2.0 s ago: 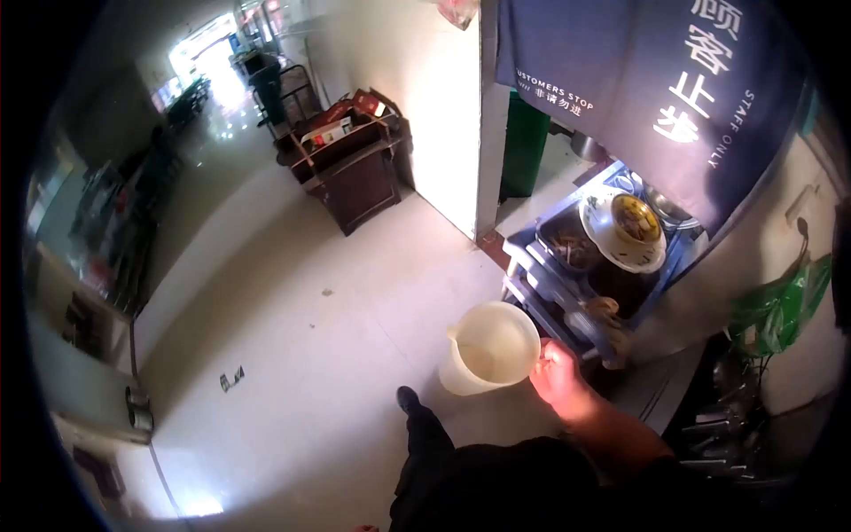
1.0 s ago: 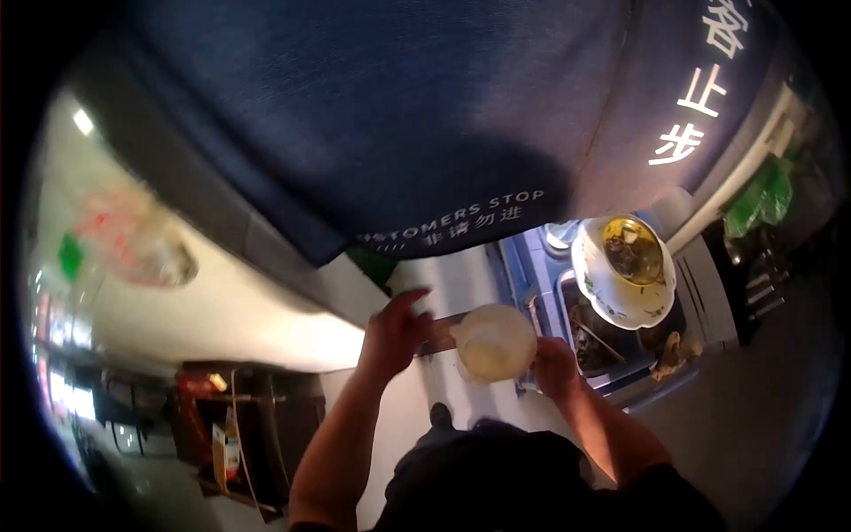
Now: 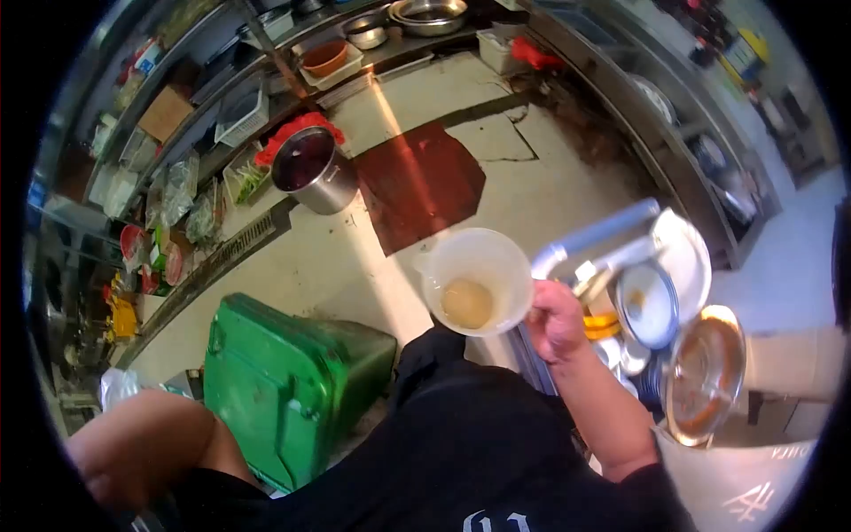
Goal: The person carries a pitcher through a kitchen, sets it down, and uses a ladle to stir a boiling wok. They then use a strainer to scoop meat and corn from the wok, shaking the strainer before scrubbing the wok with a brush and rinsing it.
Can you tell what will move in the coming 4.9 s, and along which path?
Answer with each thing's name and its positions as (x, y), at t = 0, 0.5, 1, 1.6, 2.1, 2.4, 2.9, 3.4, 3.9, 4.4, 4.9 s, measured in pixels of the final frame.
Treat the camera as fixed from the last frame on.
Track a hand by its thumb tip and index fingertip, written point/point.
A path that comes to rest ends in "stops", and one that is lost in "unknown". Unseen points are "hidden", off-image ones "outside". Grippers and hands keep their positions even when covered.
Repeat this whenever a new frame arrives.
translucent plastic pitcher: (475, 282) (370, 80) (228, 102) (120, 214) (89, 281) (86, 304) (80, 338) (79, 357) (78, 378) (80, 394) (81, 410)
right hand: (536, 297)/(535, 306) (385, 51)/(373, 56) (223, 78)/(221, 84) (118, 197)/(118, 201) (89, 267)/(89, 270) (86, 289)/(86, 291) (79, 325)/(79, 327) (78, 347)/(78, 347) (77, 368)/(77, 369) (79, 386)/(79, 386) (81, 403)/(81, 403)

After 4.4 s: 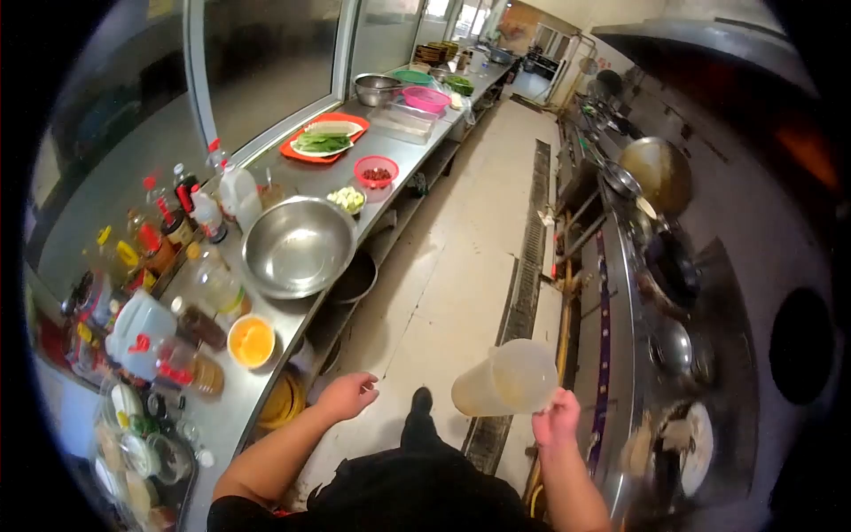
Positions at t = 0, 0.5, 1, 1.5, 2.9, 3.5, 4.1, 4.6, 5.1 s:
translucent plastic pitcher: (508, 380) (487, 152) (470, 99) (460, 84) (468, 91) hidden hidden hidden hidden
left hand: (376, 396)/(372, 385) (416, 228)/(410, 227) (422, 140)/(418, 140) (430, 130)/(423, 133) (482, 197)/(482, 200) (514, 290)/(513, 292) (587, 322)/(586, 322) (550, 354)/(550, 352) (587, 367)/(582, 365)
right hand: (558, 394)/(555, 402) (519, 176)/(519, 177) (494, 115)/(495, 115) (474, 98)/(475, 100) (539, 353)/(542, 357) (603, 402)/(602, 406) (682, 472)/(690, 476) (681, 480)/(687, 482) (678, 482)/(687, 483)

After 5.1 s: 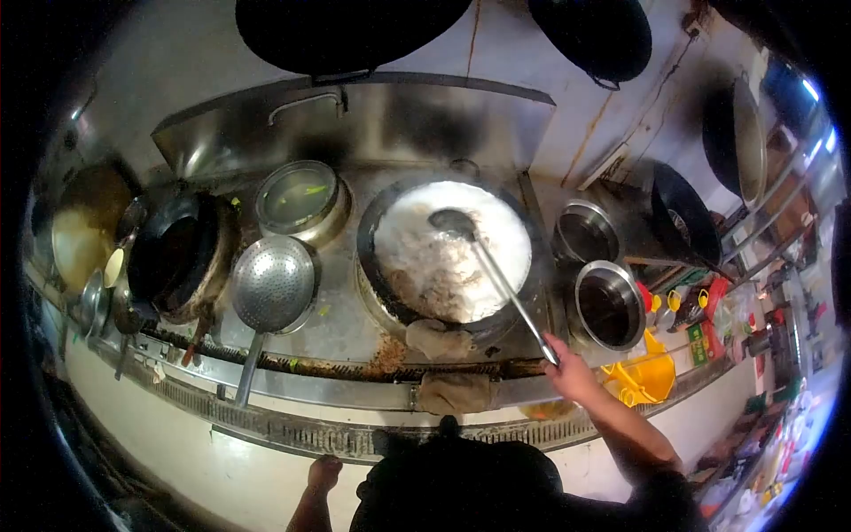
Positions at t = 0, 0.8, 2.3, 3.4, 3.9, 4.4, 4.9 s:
long-handled metal ladle: (495, 275) (505, 277) (488, 337) (447, 320) (369, 372) (423, 317) (516, 328)
left hand: (340, 464)/(337, 461) (342, 483)/(337, 479) (344, 477)/(338, 476) (339, 476)/(333, 473) (339, 483)/(334, 480) (339, 485)/(334, 482) (343, 472)/(338, 468)
right hand: (547, 364)/(551, 333) (549, 320)/(540, 319) (542, 375)/(526, 376) (524, 371)/(490, 365) (423, 426)/(411, 409) (504, 431)/(500, 384) (563, 404)/(561, 371)

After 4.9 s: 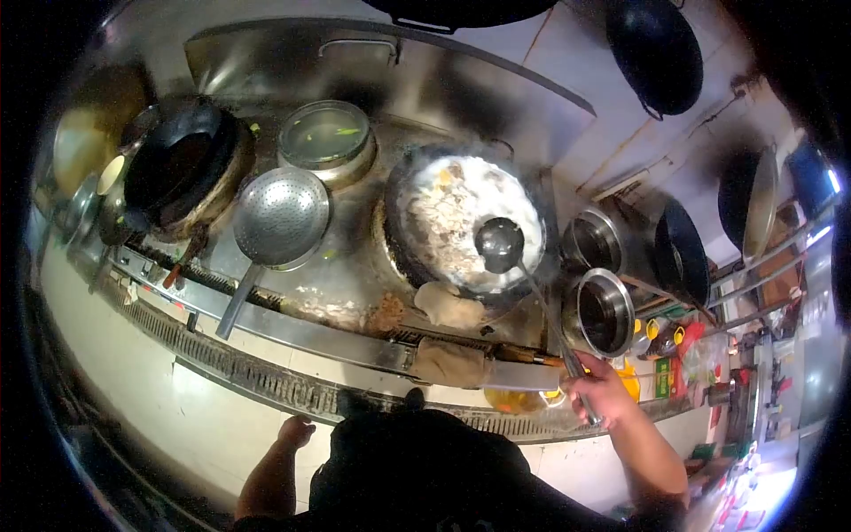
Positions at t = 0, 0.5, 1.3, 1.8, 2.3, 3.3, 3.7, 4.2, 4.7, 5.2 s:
long-handled metal ladle: (543, 306) (521, 311) (508, 305) (504, 285) (497, 253) (387, 326) (454, 259) (487, 275) (514, 298) (520, 307)
right hand: (572, 387)/(571, 357) (578, 363)/(580, 378) (558, 341)/(543, 347) (543, 317)/(540, 337) (532, 278)/(535, 293) (441, 397)/(428, 352) (500, 366)/(501, 314) (543, 370)/(538, 327) (564, 397)/(561, 356) (568, 403)/(566, 360)

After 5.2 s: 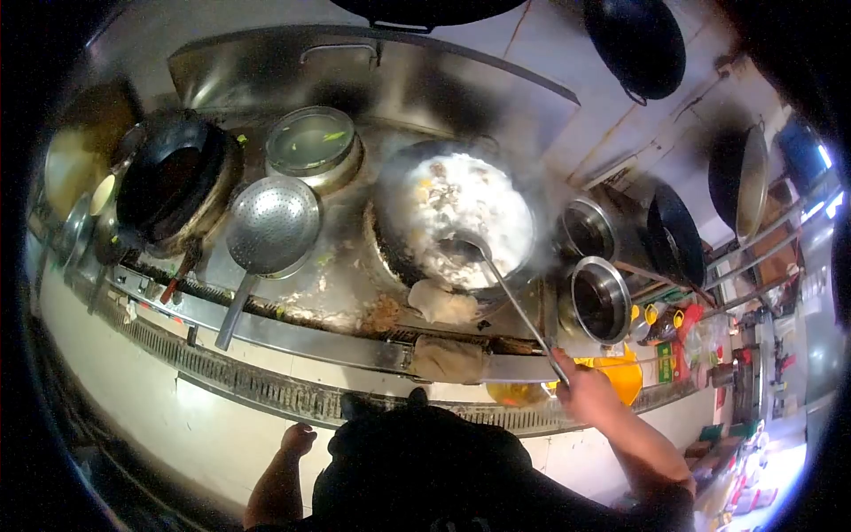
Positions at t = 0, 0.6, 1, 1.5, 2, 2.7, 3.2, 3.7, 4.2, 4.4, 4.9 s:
long-handled metal ladle: (512, 299) (521, 218) (491, 201) (489, 215) (502, 219) (490, 220) (492, 217) (497, 215) (528, 246) (538, 258) (495, 222)
left hand: (316, 435)/(309, 430) (316, 439)/(310, 436) (316, 451)/(310, 450) (318, 438)/(312, 435) (317, 441)/(312, 438) (317, 445)/(310, 442) (318, 440)/(313, 436) (318, 444)/(313, 441) (317, 439)/(312, 437) (318, 443)/(311, 440) (319, 435)/(311, 431)
right hand: (566, 391)/(561, 349) (516, 285)/(529, 257) (521, 282)/(524, 245) (516, 290)/(521, 257) (519, 294)/(526, 264) (516, 300)/(523, 265) (517, 291)/(522, 260) (518, 288)/(524, 257) (552, 317)/(554, 281) (561, 349)/(567, 311) (518, 300)/(525, 268)

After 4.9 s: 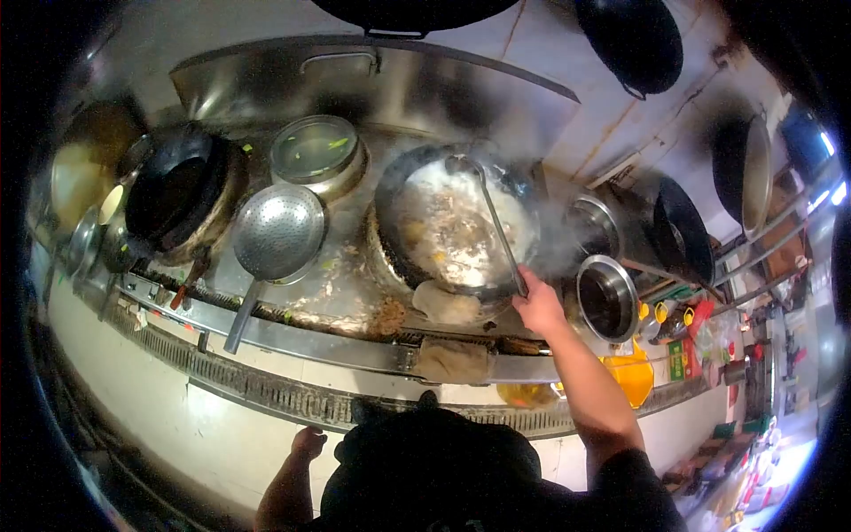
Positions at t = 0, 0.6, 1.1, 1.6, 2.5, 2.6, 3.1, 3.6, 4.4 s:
long-handled metal ladle: (495, 222) (477, 215) (529, 249) (552, 306) (533, 304) (528, 301) (499, 299) (438, 298) (455, 273)
left hand: (326, 437)/(319, 433) (327, 454)/(321, 450) (329, 442)/(323, 439) (328, 429)/(322, 423) (329, 436)/(323, 432) (331, 436)/(324, 432) (329, 438)/(322, 434) (326, 442)/(319, 437) (326, 445)/(321, 442)
right hand: (519, 299)/(526, 267) (512, 289)/(513, 253) (559, 330)/(561, 294) (601, 391)/(594, 353) (590, 358)/(574, 337) (584, 356)/(569, 338) (555, 347)/(551, 350) (515, 371)/(488, 350) (514, 398)/(511, 344)

